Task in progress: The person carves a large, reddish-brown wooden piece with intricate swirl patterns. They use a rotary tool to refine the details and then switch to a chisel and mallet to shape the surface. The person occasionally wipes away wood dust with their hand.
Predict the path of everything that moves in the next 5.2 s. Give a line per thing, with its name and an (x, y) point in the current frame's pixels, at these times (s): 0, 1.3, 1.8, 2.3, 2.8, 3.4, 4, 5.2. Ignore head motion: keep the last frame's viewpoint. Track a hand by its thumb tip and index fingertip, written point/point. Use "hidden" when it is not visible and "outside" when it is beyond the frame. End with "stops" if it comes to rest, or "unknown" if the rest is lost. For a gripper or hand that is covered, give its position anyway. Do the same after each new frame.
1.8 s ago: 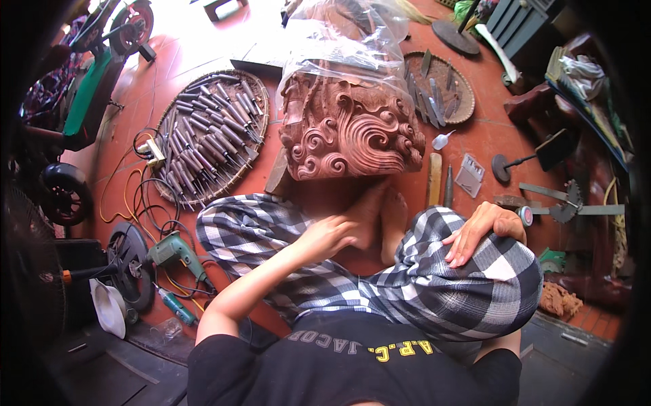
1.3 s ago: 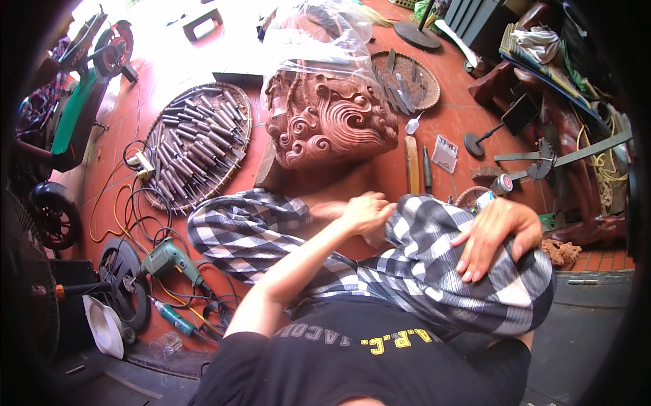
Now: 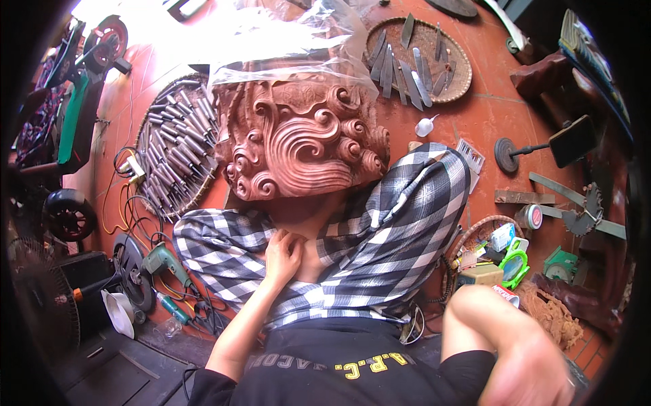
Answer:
olive-green rotary tool handpiece: hidden hidden (479, 217) (391, 252) (370, 262) (354, 267) (335, 257) (351, 263)
left hand: (300, 241)/(301, 236) (294, 236)/(292, 230) (297, 236)/(297, 229) (372, 233)/(387, 229) (366, 246)/(374, 249) (370, 284)/(342, 274) (352, 256)/(347, 266) (368, 264)/(354, 271)

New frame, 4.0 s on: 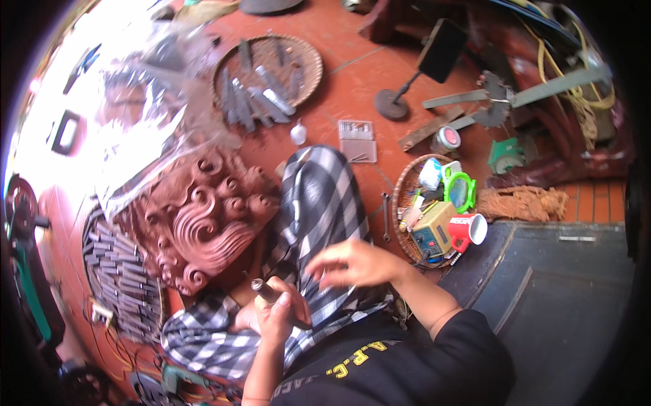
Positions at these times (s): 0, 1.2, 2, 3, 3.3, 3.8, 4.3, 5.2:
olive-green rotary tool handpiece: (279, 302) (307, 291) (304, 291) (310, 287) (308, 285) (293, 294) (292, 287) (287, 307)
small metal carving bit: hidden hidden hidden (312, 253) (311, 254) (276, 266) (244, 276) (250, 283)
left hand: (289, 294)/(294, 303) (320, 284)/(314, 296) (318, 284)/(314, 294) (327, 289)/(323, 293) (322, 286)/(320, 292) (298, 281)/(301, 288) (220, 266)/(231, 262) (228, 270)/(248, 267)
right hand: (324, 299)/(307, 276) (354, 148)/(354, 146) (360, 155)/(362, 150) (314, 248)/(311, 245) (314, 251)/(308, 246) (303, 264)/(289, 238) (293, 298)/(296, 276) (292, 317)/(292, 329)

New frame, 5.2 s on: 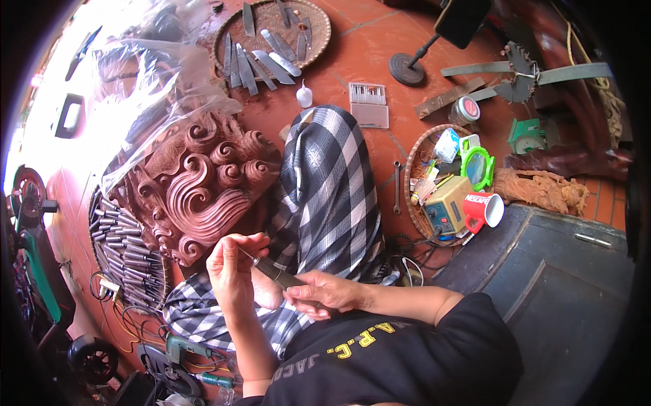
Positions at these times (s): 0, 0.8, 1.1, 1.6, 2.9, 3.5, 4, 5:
olive-green rotary tool handpiece: (286, 280) (284, 259) (283, 262) (283, 269) (314, 282) (330, 274) (315, 238) (268, 241)
small metal carving bit: (246, 254) (239, 239) (238, 240) (235, 242) hidden (269, 243) (253, 235) (217, 229)
left hand: (224, 240)/(245, 236) (216, 224)/(241, 227) (215, 223)/(241, 223) (219, 245)/(254, 214) (283, 273)/(299, 264) (283, 258)/(314, 246) (271, 238)/(304, 231) (235, 237)/(259, 217)
right hand: (290, 291)/(290, 303) (286, 273)/(291, 247) (282, 278)/(278, 260) (287, 278)/(278, 288) (442, 215)/(451, 201) (432, 210)/(435, 186) (292, 263)/(270, 229) (230, 242)/(230, 225)

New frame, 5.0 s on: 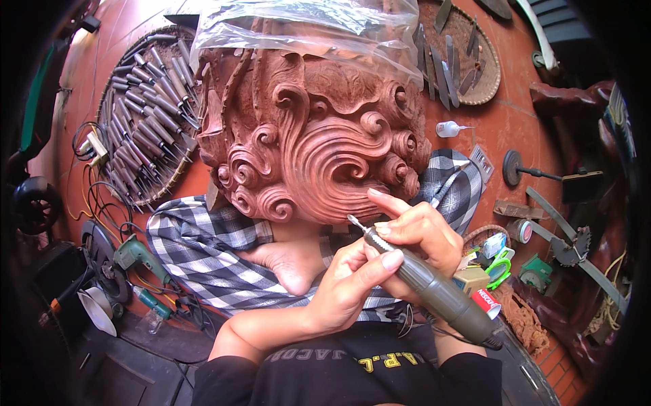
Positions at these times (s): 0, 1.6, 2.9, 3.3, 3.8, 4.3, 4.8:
olive-green rotary tool handpiece: (431, 287) (393, 255) (399, 250) (394, 261) (401, 269) (418, 272) (402, 261)
small metal carving bit: (355, 221) (334, 170) (330, 171) (328, 183) (337, 199) (347, 208) (330, 193)
left hand: (391, 256)/(410, 242) (352, 200)/(389, 197) (358, 200)/(389, 192) (357, 214)/(382, 201) (372, 232)/(387, 219) (381, 232)/(399, 230) (355, 218)/(379, 213)
right hand: (366, 249)/(389, 237) (340, 190)/(357, 183) (343, 193)/(359, 183) (338, 204)/(352, 194) (344, 228)/(363, 212) (361, 240)/(379, 222) (340, 227)/(361, 209)

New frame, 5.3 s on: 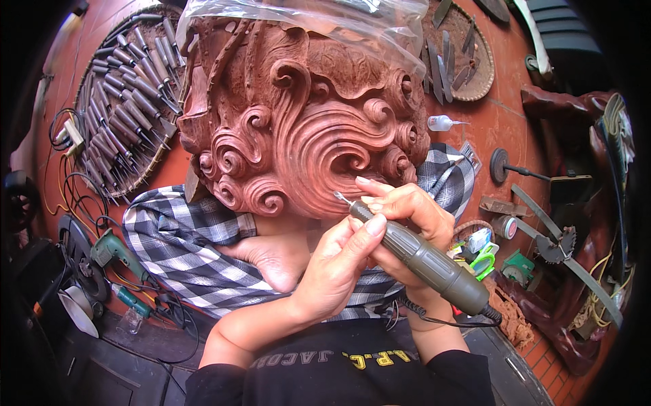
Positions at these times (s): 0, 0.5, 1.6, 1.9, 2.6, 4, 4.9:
olive-green rotary tool handpiece: (419, 258) (437, 257) (427, 247) (437, 244) (459, 219) (455, 205) (448, 204)
small metal carving bit: (340, 197) (354, 204) (343, 198) (353, 198) (376, 197) (368, 194) (356, 194)
left hand: (372, 215)/(391, 219) (393, 225)/(399, 234) (384, 215)/(399, 222) (393, 212)/(402, 227) (421, 206)/(423, 225) (410, 193)/(416, 214) (400, 194)/(410, 211)
right hand: (355, 227)/(377, 215) (369, 234)/(393, 217) (359, 227)/(383, 211) (371, 226)/(390, 210) (403, 222)/(417, 201) (393, 211)/(406, 188) (379, 213)/(398, 189)

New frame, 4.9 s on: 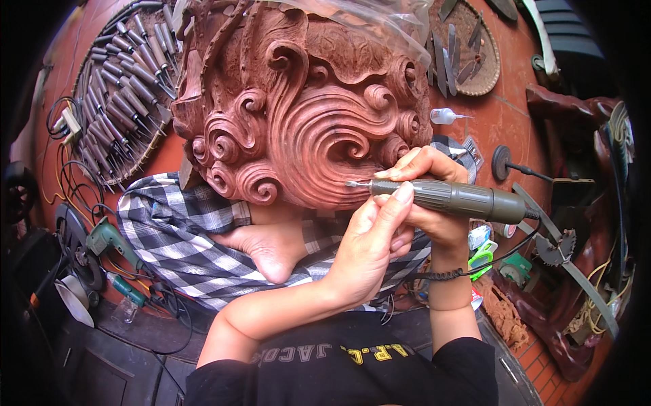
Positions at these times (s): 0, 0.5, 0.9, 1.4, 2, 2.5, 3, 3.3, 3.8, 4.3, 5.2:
olive-green rotary tool handpiece: (450, 198) (453, 198) (450, 205) (443, 210) (421, 238) (415, 231) (414, 245) (429, 241) (419, 261) (424, 251) (385, 259)
small metal carving bit: (354, 184) (357, 183) (353, 184) (345, 184) (329, 178) (323, 159) (327, 174) (339, 185) (336, 186) (338, 185) (325, 160)
left hand: (401, 185)/(410, 204) (404, 186)/(411, 206) (398, 189)/(408, 206) (389, 191)/(400, 204) (364, 197)/(372, 214) (354, 182)/(366, 199) (361, 201)/(373, 216) (374, 208)/(389, 218) (367, 215)/(383, 232) (370, 210)/(382, 224) (342, 187)/(366, 211)
right hand: (378, 205)/(399, 181) (383, 205)/(397, 179) (378, 209)/(400, 184) (371, 210)/(390, 187) (350, 214)/(371, 192) (346, 201)/(366, 173) (348, 214)/(368, 190) (361, 220)/(381, 198) (355, 226)/(380, 210) (356, 221)/(379, 204) (333, 211)/(353, 187)

